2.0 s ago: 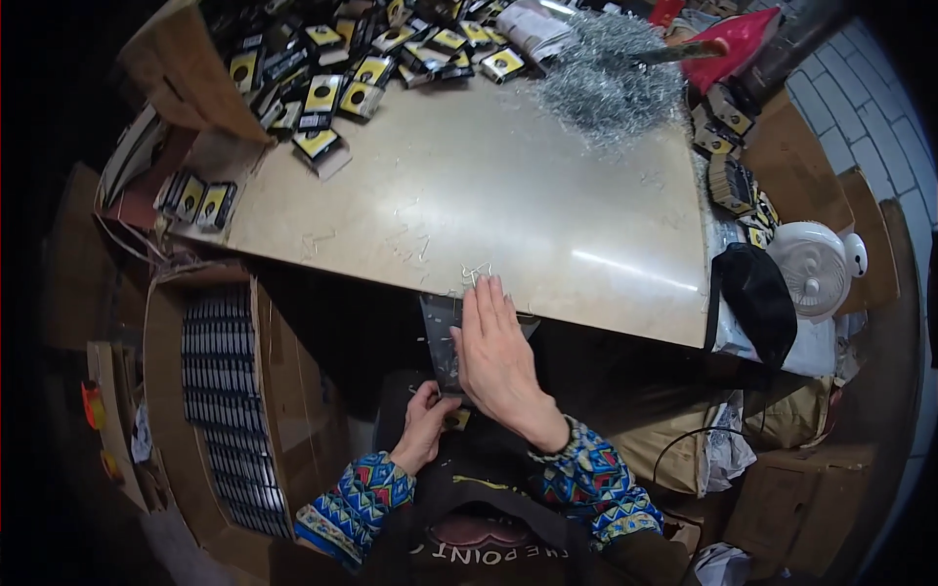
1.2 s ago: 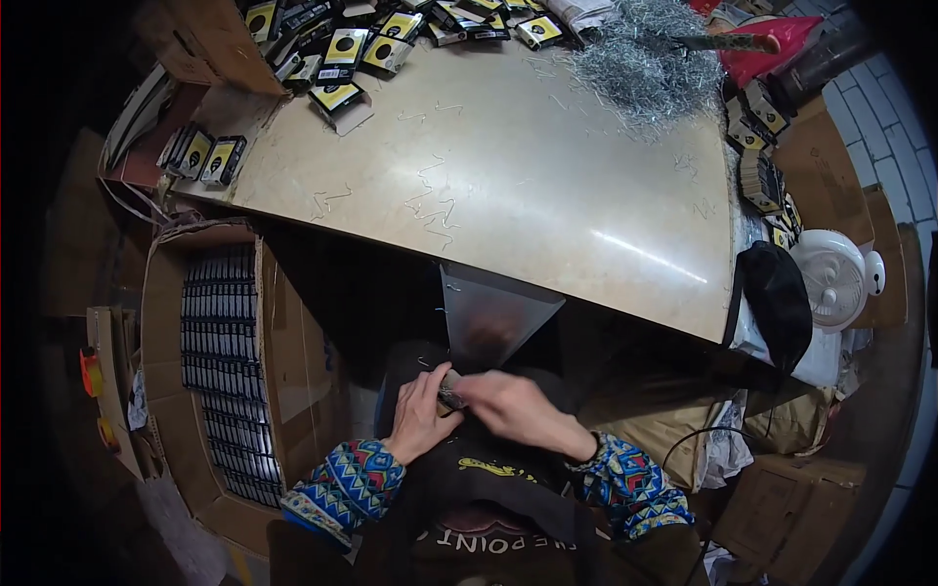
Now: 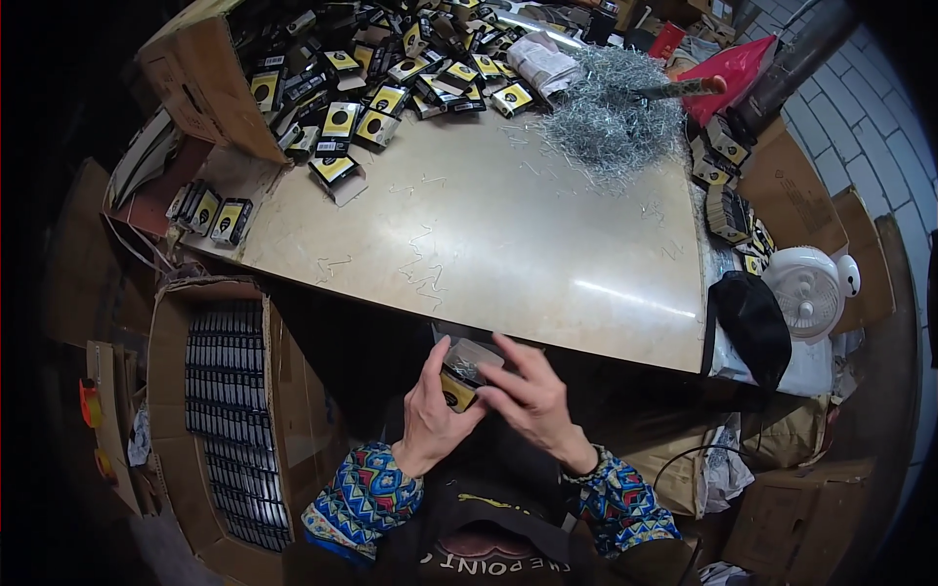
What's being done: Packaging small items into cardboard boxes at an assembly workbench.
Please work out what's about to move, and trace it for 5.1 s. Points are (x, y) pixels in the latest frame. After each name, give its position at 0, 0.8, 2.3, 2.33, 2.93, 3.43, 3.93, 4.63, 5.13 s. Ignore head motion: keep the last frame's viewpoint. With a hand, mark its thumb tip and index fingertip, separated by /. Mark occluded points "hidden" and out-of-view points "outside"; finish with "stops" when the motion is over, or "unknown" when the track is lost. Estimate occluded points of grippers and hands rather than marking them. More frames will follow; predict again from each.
small black and yellow box: (462, 381) (469, 381) (479, 288) (472, 283) (196, 202) (217, 213) stops
folded printed paper: (544, 63) (544, 63) (544, 63) (544, 63) (544, 63) (544, 63) (529, 61) (532, 85) (605, 91)
red-handled metal tool: (680, 89) (680, 89) (680, 89) (680, 89) (680, 89) (704, 88) (720, 78) (780, 124) (782, 150)
tangled clump of metal clips: (613, 114) (613, 114) (613, 114) (613, 114) (613, 114) (613, 114) (598, 117) (611, 152) (613, 157)
left hand: (486, 397)/(443, 340) (491, 392)/(459, 342) (485, 295)/(462, 260) (477, 285)/(457, 255) (239, 207)/(221, 187) (508, 125)/(496, 104) (512, 81)/(510, 87) (501, 133)/(494, 120) (572, 92)/(563, 79)
right hand: (486, 385)/(487, 366) (483, 387)/(482, 363) (529, 288)/(524, 264) (515, 286)/(510, 262) (507, 289)/(503, 273) (683, 82)/(707, 86) (756, 92)/(738, 109) (738, 108)/(743, 141) (744, 135)/(741, 165)

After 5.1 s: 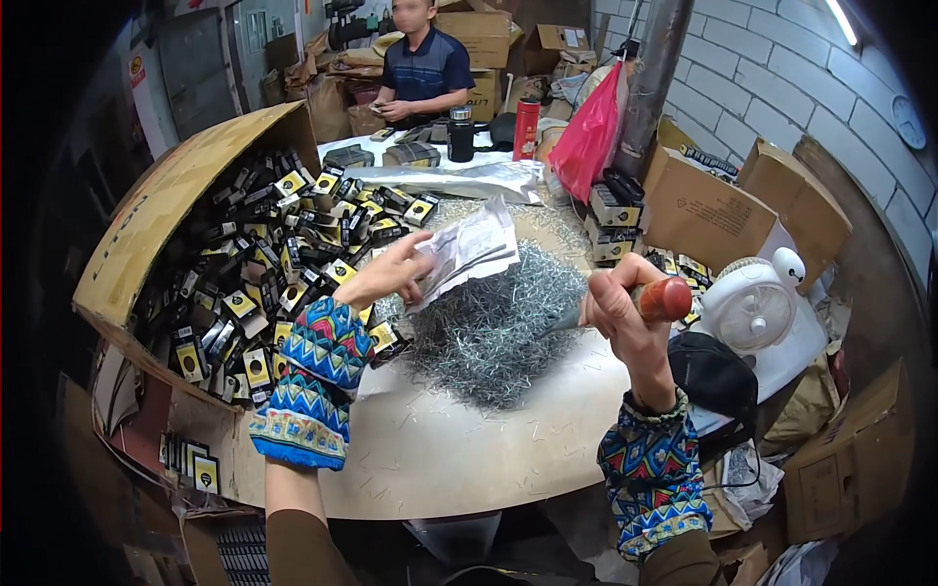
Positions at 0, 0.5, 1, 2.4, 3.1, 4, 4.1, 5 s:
folded printed paper: (465, 251) (468, 298) (378, 277) (453, 330) (383, 240) (290, 54) (299, 59) (366, 99)
red-handled metal tool: (627, 308) (644, 304) (668, 281) (630, 320) (645, 273) (711, 189) (656, 201) (639, 113)
tangled clump of metal clips: (494, 322) (499, 333) (479, 269) (504, 324) (462, 266) (410, 113) (407, 115) (448, 112)
left hand: (436, 264)/(430, 241) (444, 342)/(448, 271) (395, 298)/(373, 249) (469, 358)/(460, 296) (379, 260)/(377, 229) (290, 21)/outside (319, 6)/outside (336, 37)/(334, 27)
right hand: (593, 282)/(604, 306) (625, 277)/(634, 299) (785, 261)/(743, 294) (594, 290)/(606, 311) (711, 209)/(702, 240) (834, 125)/(789, 203) (722, 103)/(673, 190) outside/(687, 37)

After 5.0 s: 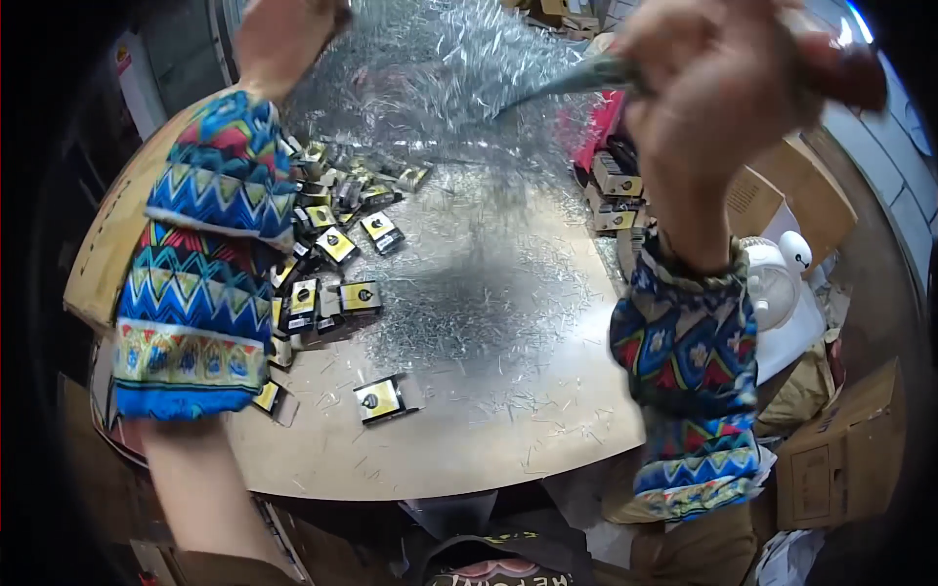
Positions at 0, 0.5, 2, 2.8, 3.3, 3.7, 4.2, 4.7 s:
small black and yellow box: (381, 398) (381, 398) (381, 398) (381, 398) (381, 398) (386, 408) (392, 420) (398, 481)
folded printed paper: (358, 58) (385, 76) (394, 179) stops
red-handled metal tool: (696, 70) (640, 62) (608, 170) stops
tangled clump of metal clips: (447, 66) (496, 98) (482, 184) stops
left hand: outside (387, 72)/(388, 63) (335, 337)/(329, 330) (367, 359)/(366, 342) (416, 336)/(416, 316) (455, 344)/(447, 335) (385, 444)/(390, 401) (269, 408)/(263, 382)
right hand: outside outside (442, 388)/(429, 357) (366, 255)/(365, 248) (470, 184)/(474, 178) (512, 331)/(507, 314) (508, 451)/(504, 406) (572, 380)/(588, 346)

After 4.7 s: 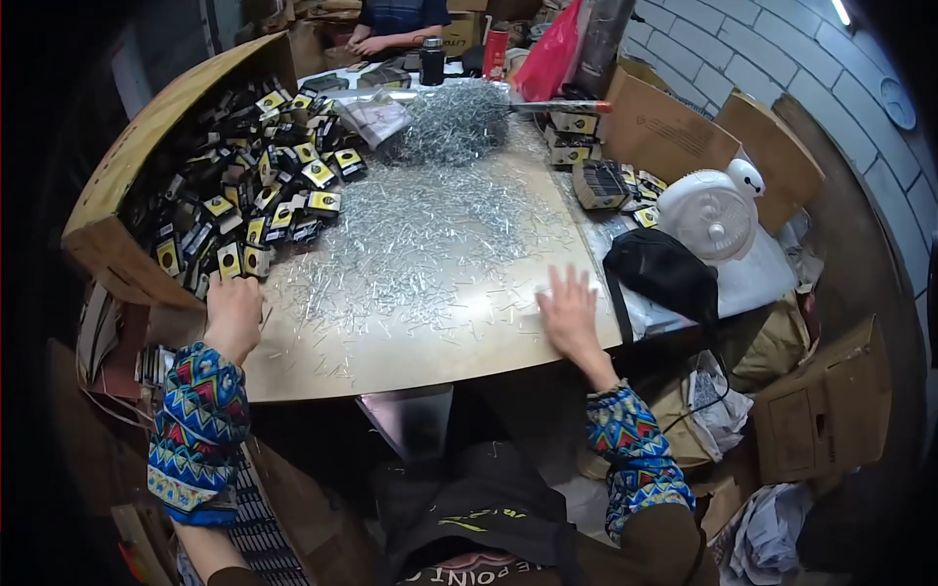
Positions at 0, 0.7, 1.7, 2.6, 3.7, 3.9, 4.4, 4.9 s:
small black and yellow box: (365, 397) (377, 476) (436, 483) (400, 461) (407, 444) (406, 443) (398, 363) (296, 371)
left hand: (252, 314)/(251, 289) (364, 462)/(368, 452) (431, 468)/(430, 459) (436, 465)/(386, 431) (432, 447)/(401, 427) (429, 445)/(400, 427) (420, 374)/(388, 342) (218, 346)/(208, 315)
right hand: (538, 297)/(553, 266) (434, 326)/(427, 295) (446, 413)/(419, 403) (424, 454)/(427, 447) (424, 441)/(418, 426) (421, 442)/(414, 430) (453, 344)/(442, 326) (390, 328)/(375, 306)

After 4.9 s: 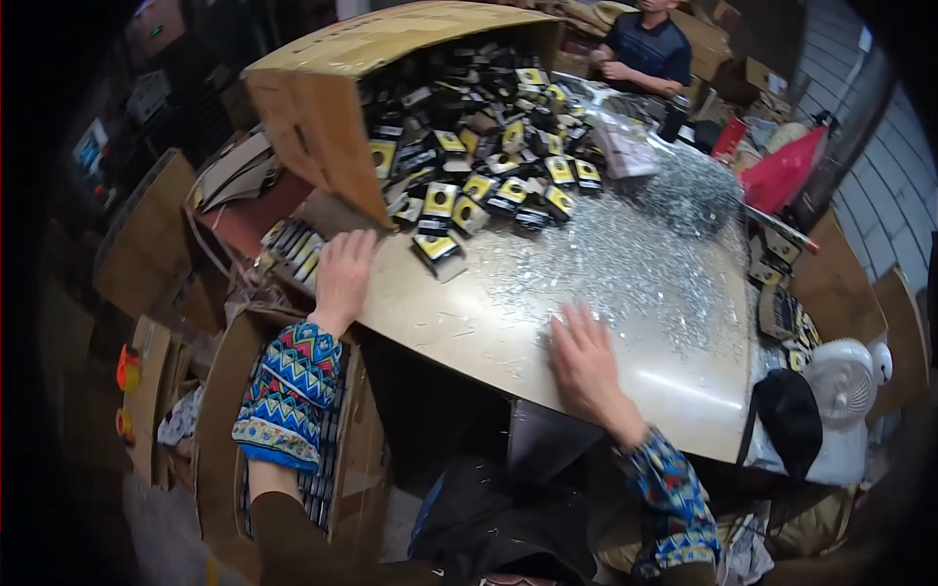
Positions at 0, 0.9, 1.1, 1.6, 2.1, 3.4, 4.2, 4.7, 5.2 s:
small black and yellow box: (475, 344) (322, 273) stops
small black and yellow box: (438, 252) (471, 357) (460, 428) (510, 498) (513, 498) (534, 462) (532, 445) (544, 454) (536, 439)
left hand: (366, 265)/(375, 231) (470, 337)/(476, 328) (446, 400)/(463, 397) (509, 483)/(509, 474) (511, 489)/(509, 474) (535, 479)/(526, 421) (540, 468)/(518, 412) (538, 471)/(540, 422) (550, 460)/(521, 402)
right hand: (560, 346)/(558, 319) (584, 340)/(589, 314) (596, 349)/(602, 324) (546, 397)/(562, 364) (565, 465)/(548, 451) (554, 457)/(555, 445) (556, 457)/(553, 449) (560, 437)/(563, 415) (557, 452)/(558, 440)

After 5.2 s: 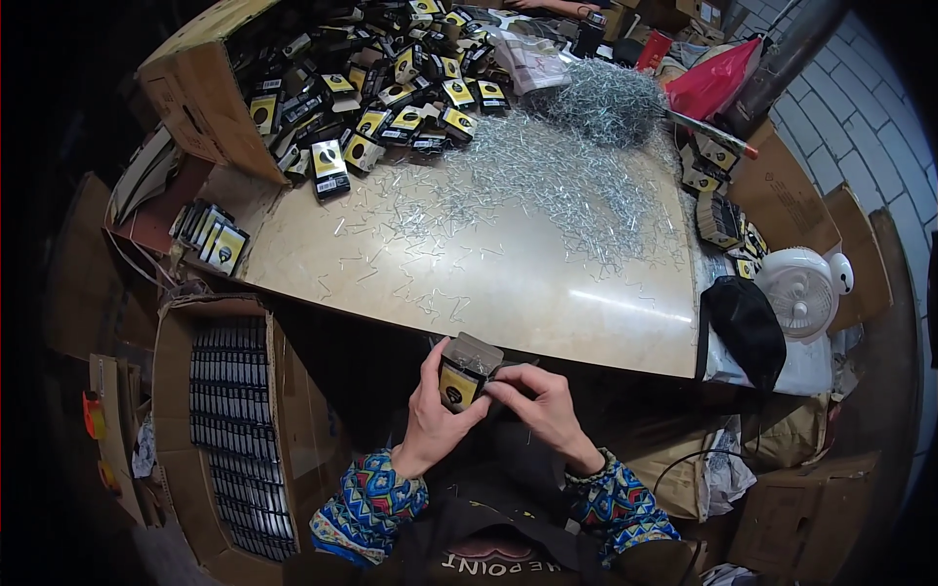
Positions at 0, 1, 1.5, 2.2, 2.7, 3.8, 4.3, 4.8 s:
small black and yellow box: (463, 378) (471, 384) (470, 380) (505, 300) hidden (239, 242) stops
small black and yellow box: (330, 168) (330, 168) (330, 168) (330, 168) (331, 164) (352, 209) (421, 454) (456, 445)
left hand: (487, 398)/(444, 341) (490, 395)/(463, 354) (479, 394)/(459, 352) (506, 310)/(486, 273) (325, 193)/(348, 164) (368, 220)/(359, 203) (421, 429)/(424, 425) (451, 421)/(456, 420)
right hand: (492, 389)/(492, 375) (482, 387)/(482, 363) (481, 383)/(480, 363) (531, 315)/(529, 291) (444, 223)/(442, 204) (495, 288)/(491, 254) (442, 433)/(440, 443) (571, 351)/(567, 335)

